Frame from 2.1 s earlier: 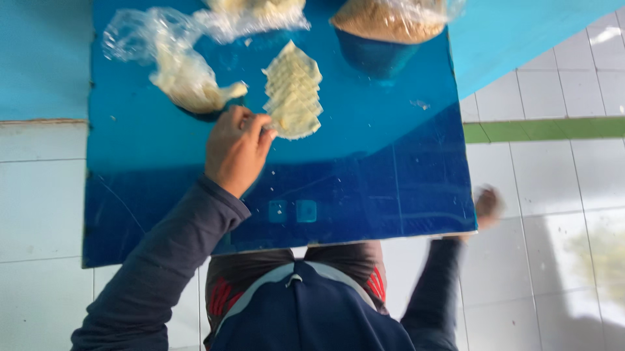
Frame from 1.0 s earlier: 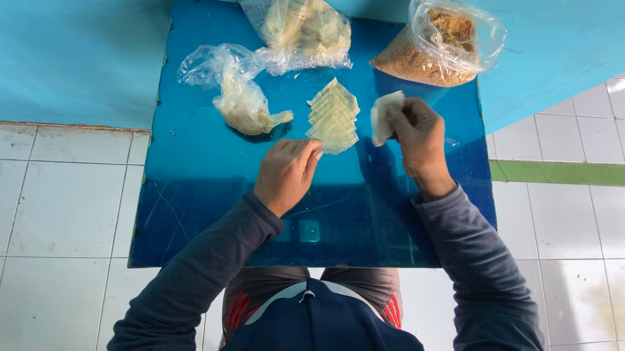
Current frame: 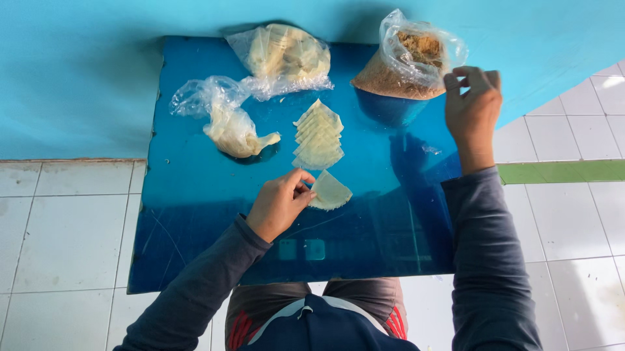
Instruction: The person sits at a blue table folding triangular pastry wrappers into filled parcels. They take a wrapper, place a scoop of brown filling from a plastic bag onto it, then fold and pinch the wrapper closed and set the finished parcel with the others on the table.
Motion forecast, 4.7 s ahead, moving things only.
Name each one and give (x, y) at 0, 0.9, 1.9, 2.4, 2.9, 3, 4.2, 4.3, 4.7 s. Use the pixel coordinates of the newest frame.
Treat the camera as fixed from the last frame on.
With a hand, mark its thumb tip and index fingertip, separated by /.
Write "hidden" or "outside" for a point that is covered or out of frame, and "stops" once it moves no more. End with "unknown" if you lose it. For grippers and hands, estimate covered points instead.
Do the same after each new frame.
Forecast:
small clear plastic spoon: (447, 77) (451, 67) (441, 73) (458, 63) (399, 113) (378, 136) (344, 187) stops
right hand: (451, 68)/(457, 64) (465, 65)/(461, 58) (450, 61)/(450, 59) (477, 57)/(470, 57) (424, 121)/(417, 118) (403, 141)/(396, 139) (361, 187)/(355, 181) stops

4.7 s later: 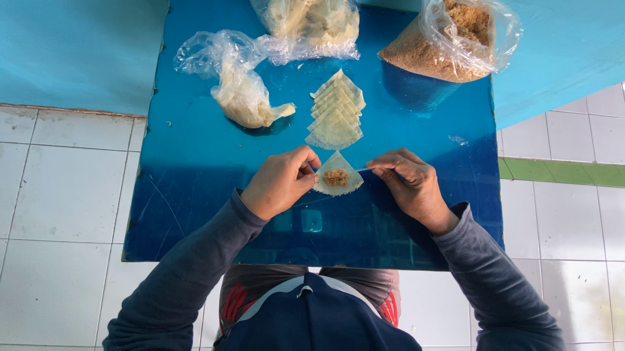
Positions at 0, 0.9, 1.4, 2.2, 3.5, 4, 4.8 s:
small clear plastic spoon: (357, 171) (356, 165) (538, 29) (507, 59) stops
left hand: (317, 179)/(315, 166) (319, 177)/(316, 166) (322, 174)/(319, 165) (329, 183)/(325, 175) (332, 197)/(331, 180) (332, 190)/(335, 176) (334, 177)/(327, 169)
right hand: (374, 172)/(370, 166) (379, 160)/(374, 157) (567, 49)/(555, 42) (360, 187)/(358, 175) (345, 195)/(338, 179) (344, 190)/(341, 178) (338, 192)/(338, 181)

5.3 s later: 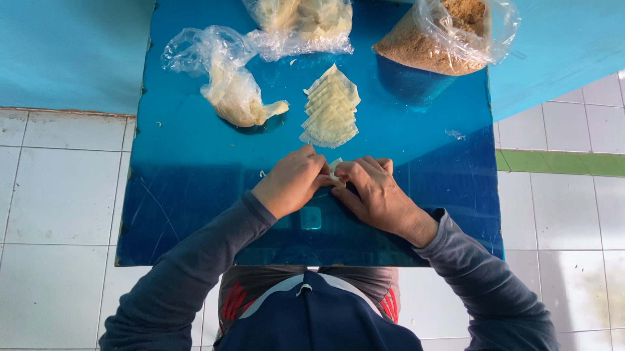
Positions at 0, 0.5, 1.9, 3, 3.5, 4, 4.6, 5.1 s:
triangular pastry wrapper: (335, 173) (334, 170) (335, 158) hidden hidden hidden hidden hidden
left hand: (329, 182)/(321, 175) (330, 171)/(318, 167) (329, 168)/(321, 159) (326, 159)/(325, 145) (321, 153)/(316, 137) (309, 141)/(297, 133) (312, 144)/(302, 134) (312, 145)/(303, 135)
right hand: (337, 190)/(340, 179) (337, 180)/(338, 170) (338, 177)/(341, 144) (446, 226)/(451, 220) (582, 228)/(579, 222) (474, 63)/(491, 34) (432, 79)/(433, 72) (441, 72)/(448, 62)

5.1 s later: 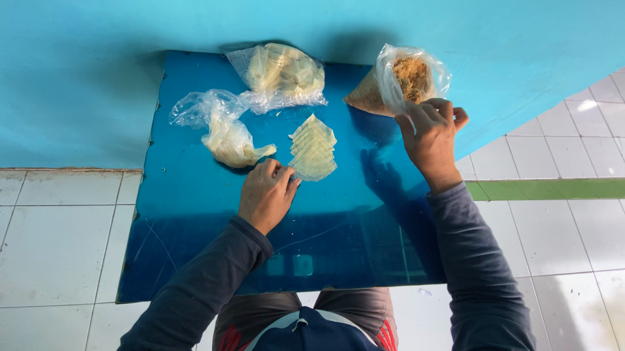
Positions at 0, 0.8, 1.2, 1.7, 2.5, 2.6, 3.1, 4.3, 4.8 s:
triangular pastry wrapper: (313, 165) (313, 165) (313, 165) (305, 162) (309, 155) (311, 155) (362, 141) (323, 194) (323, 194)
left hand: (299, 181)/(290, 172) (293, 176)/(283, 169) (293, 171)/(286, 169) (290, 176)/(293, 168) (294, 165)/(295, 152) (295, 170)/(298, 157) (298, 176)/(301, 164) (308, 199)/(303, 188) (306, 199)/(302, 189)
right hand: (399, 114)/(403, 107) (423, 87)/(423, 77) (304, 191)/(306, 174) (305, 169)/(309, 164) (313, 158)/(315, 155) (319, 152)/(320, 151) (366, 128)/(364, 126) (427, 101)/(439, 92) (425, 110)/(435, 101)

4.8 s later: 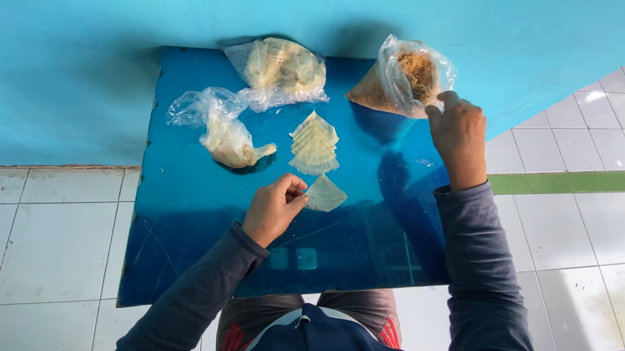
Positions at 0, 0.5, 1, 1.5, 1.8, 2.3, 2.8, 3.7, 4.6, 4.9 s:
small clear plastic spoon: (433, 98) (435, 93) (450, 82) (361, 170) (342, 187) (339, 192) (352, 179) (434, 106) stops
left hand: (308, 199)/(303, 189) (307, 198)/(302, 188) (305, 196)/(301, 187) (305, 197)/(299, 188) (305, 196)/(299, 188) (305, 197)/(299, 190) (306, 198)/(301, 191) (313, 197)/(311, 190) (318, 207)/(318, 199) (318, 210)/(322, 199)
right hand: (430, 107)/(440, 98) (447, 90)/(447, 92) (473, 90)/(466, 90) (391, 169)/(383, 168) (365, 189)/(361, 183) (361, 197)/(355, 189) (383, 183)/(380, 183) (352, 205)/(347, 188) (334, 200)/(327, 189) (332, 199)/(330, 187)

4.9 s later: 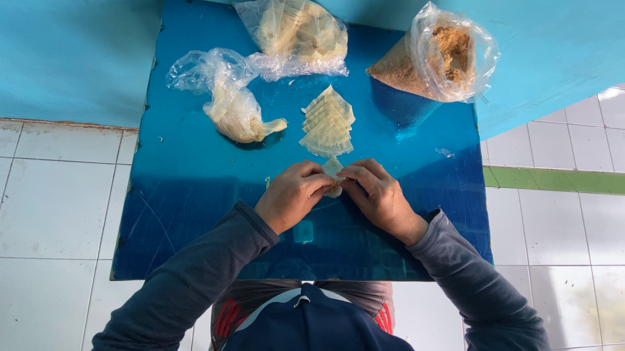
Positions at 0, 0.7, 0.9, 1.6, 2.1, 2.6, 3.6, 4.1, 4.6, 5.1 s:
triangular pastry wrapper: (333, 178) (335, 178) (333, 178) (331, 175) (331, 173) (333, 183) (331, 181) (330, 179) (328, 175) (334, 162)
left hand: (327, 194)/(332, 183) (326, 194)/(334, 183) (327, 194)/(332, 183) (328, 199)/(328, 184) (328, 197)/(325, 183) (329, 190)/(322, 185) (328, 186)/(319, 179) (327, 179)/(317, 179) (322, 170)/(314, 169) (325, 167)/(320, 162)
right hand: (342, 184)/(341, 172) (347, 180)/(344, 172) (343, 182)/(342, 174) (342, 197)/(334, 181) (337, 190)/(334, 180) (337, 189)/(336, 182) (335, 193)/(339, 185) (337, 189)/(339, 179) (338, 191)/(337, 168) (334, 176)/(336, 151)

